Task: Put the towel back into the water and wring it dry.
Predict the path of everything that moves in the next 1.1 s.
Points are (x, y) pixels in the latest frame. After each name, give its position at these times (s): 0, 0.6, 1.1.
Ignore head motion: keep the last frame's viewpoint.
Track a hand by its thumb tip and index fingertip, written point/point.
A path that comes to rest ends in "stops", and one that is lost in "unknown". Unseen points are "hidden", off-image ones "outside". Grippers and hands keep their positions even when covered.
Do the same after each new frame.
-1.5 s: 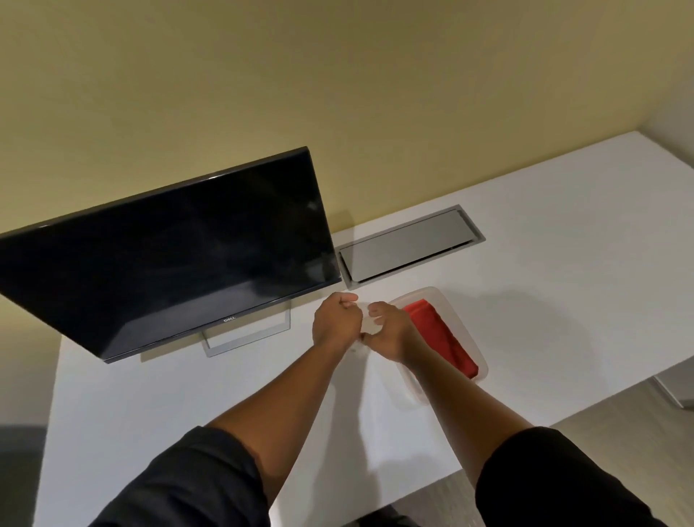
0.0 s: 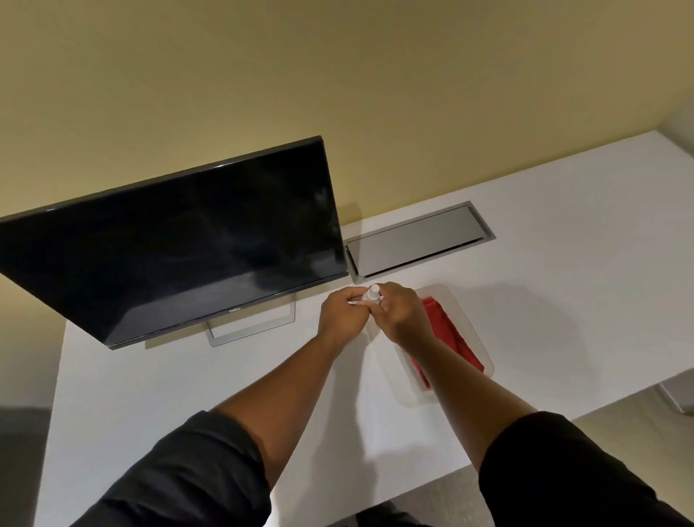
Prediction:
small clear bottle with white top: (371, 300) (412, 293) (405, 308)
left hand: (371, 301)/(374, 290) (397, 296)/(404, 286) (394, 304)/(396, 296)
right hand: (367, 298)/(372, 298) (401, 292)/(417, 300) (402, 307)/(411, 319)

